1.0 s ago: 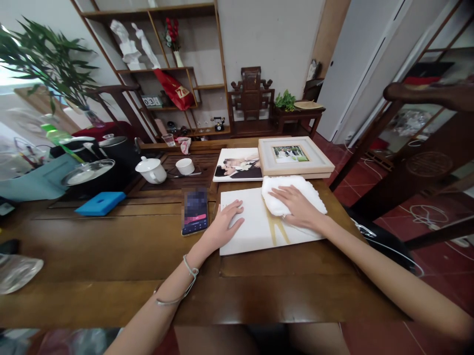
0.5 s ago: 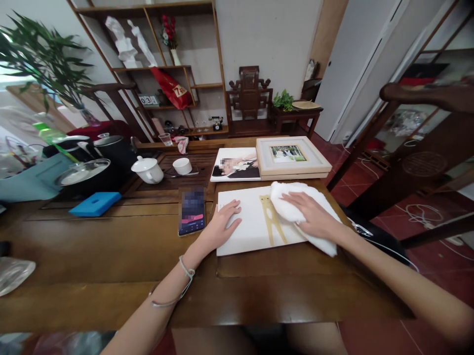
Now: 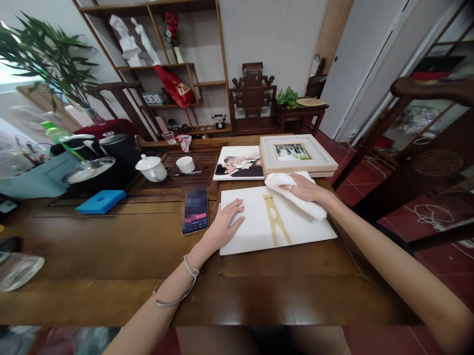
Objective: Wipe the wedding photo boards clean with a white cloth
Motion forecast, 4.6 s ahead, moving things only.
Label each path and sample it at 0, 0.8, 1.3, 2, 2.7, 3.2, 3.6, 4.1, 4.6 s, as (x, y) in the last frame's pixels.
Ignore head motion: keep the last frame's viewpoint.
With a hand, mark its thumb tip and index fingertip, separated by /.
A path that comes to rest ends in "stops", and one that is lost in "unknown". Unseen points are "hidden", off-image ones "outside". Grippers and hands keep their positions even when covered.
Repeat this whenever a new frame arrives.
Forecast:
white cloth: (295, 193) (294, 242) (273, 221) (255, 252) (265, 203) (275, 196) (302, 230) (305, 193) (324, 239)
left hand: (244, 217)/(246, 213) (245, 219)/(248, 214) (244, 219)/(247, 216) (233, 209)/(243, 200) (241, 215)/(249, 212) stops
right hand: (280, 185)/(275, 180) (297, 272)/(265, 237) (263, 244)/(250, 218) (232, 272)/(227, 235) (253, 196)/(250, 198) (271, 199)/(255, 194) (306, 257)/(275, 228) (301, 213)/(281, 191) (335, 272)/(300, 243)

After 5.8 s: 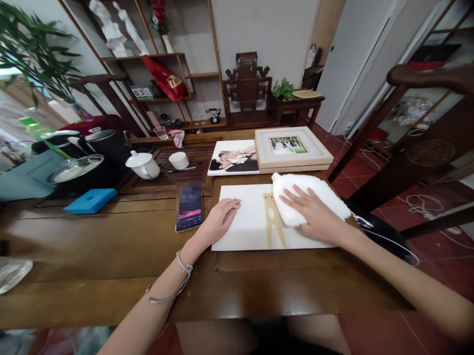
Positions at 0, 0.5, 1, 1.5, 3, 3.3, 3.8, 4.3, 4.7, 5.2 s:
white cloth: (308, 200) (313, 216) (322, 237) (300, 194) (299, 197) (275, 194) (273, 217) (245, 264) (274, 209) (258, 192)
left hand: (237, 211)/(242, 210) (236, 211)/(242, 210) (236, 210)/(242, 210) (236, 211)/(242, 210) (236, 211)/(242, 210) (235, 211)/(242, 210) (233, 209)/(241, 204) (226, 202)/(236, 199) (232, 211)/(243, 210) (233, 212)/(241, 210)
right hand: (304, 223)/(279, 197) (320, 237)/(283, 210) (324, 263)/(283, 227) (293, 210)/(274, 186) (289, 199)/(278, 186) (261, 210)/(252, 189) (253, 239)/(246, 208) (221, 296)/(213, 251) (261, 208)/(254, 205) (252, 193)/(245, 194)

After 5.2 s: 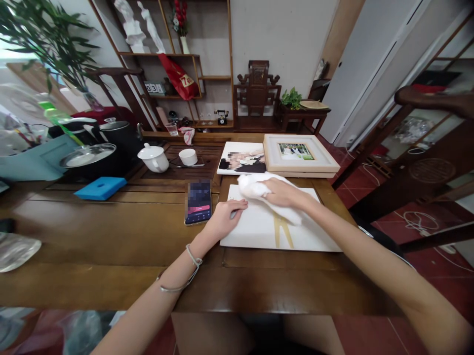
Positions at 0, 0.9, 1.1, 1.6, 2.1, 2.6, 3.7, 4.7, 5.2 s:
white cloth: (269, 193) (314, 215) (311, 201) (325, 236) (318, 217) (308, 198) (327, 239) (320, 234) (313, 229)
right hand: (263, 194)/(255, 194) (303, 239)/(289, 210) (299, 218)/(287, 195) (325, 262)/(295, 223) (315, 245)/(288, 212) (303, 213)/(284, 190) (329, 263)/(293, 223) (319, 255)/(290, 218) (305, 252)/(280, 214)

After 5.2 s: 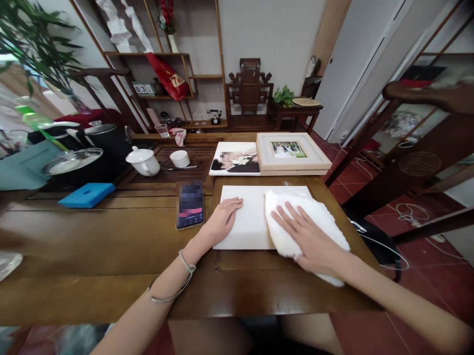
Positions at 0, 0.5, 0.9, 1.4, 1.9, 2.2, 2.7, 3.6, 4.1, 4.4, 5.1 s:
white cloth: (306, 228) (290, 204) (279, 197) (270, 208) (266, 197) (258, 236) (250, 211) (305, 190) (344, 175) (303, 204) (317, 228)
left hand: (236, 211)/(246, 206) (236, 211)/(246, 206) (236, 211)/(246, 207) (236, 211)/(247, 206) (235, 211)/(248, 203) (229, 203)/(239, 199) (226, 197)/(231, 190) (244, 218)/(247, 219) (241, 214)/(244, 205) stops
right hand: (299, 251)/(273, 213) (277, 215)/(265, 191) (272, 204)/(262, 189) (255, 239)/(249, 205) (249, 216)/(249, 189) (237, 267)/(231, 226) (228, 236)/(229, 204) unknown

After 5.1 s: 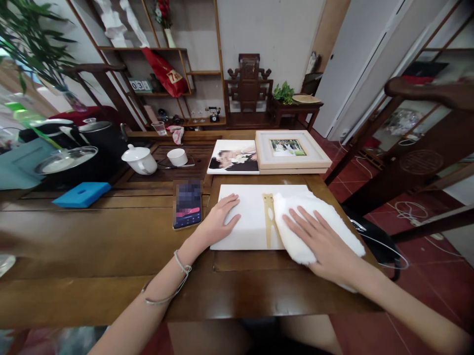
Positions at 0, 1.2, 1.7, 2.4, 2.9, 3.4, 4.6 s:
white cloth: (317, 229) (305, 203) (312, 209) (314, 229) (275, 195) (299, 195) (279, 230)
left hand: (240, 215)/(243, 202) (240, 215)/(242, 202) (240, 216)/(242, 202) (240, 216)/(242, 201) (240, 215)/(243, 202) (240, 216)/(243, 202) (228, 213)/(243, 202)
right hand: (311, 254)/(284, 218) (302, 226)/(278, 198) (306, 221)/(287, 196) (296, 235)/(282, 207) (260, 197)/(254, 188) (278, 188)/(277, 181) (259, 261)/(248, 222)

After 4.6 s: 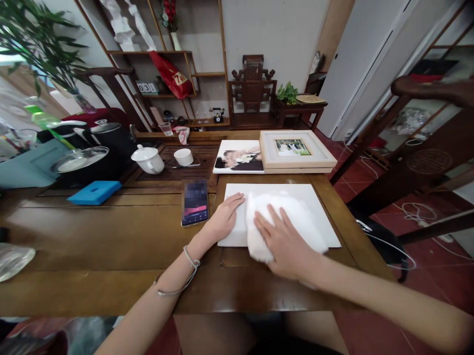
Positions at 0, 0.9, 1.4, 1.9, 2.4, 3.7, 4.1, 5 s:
white cloth: (284, 228) (285, 232) (246, 191) (302, 192) (317, 209) (320, 229) (313, 197) (294, 216)
left hand: (234, 211)/(248, 200) (244, 212)/(249, 200) stops
right hand: (265, 257)/(254, 220) (269, 250)/(258, 221) (224, 189)/(233, 189) (300, 213)/(280, 189) (313, 225)/(290, 199) (321, 260)/(287, 222) (312, 217)/(289, 191) (285, 241)/(264, 209)

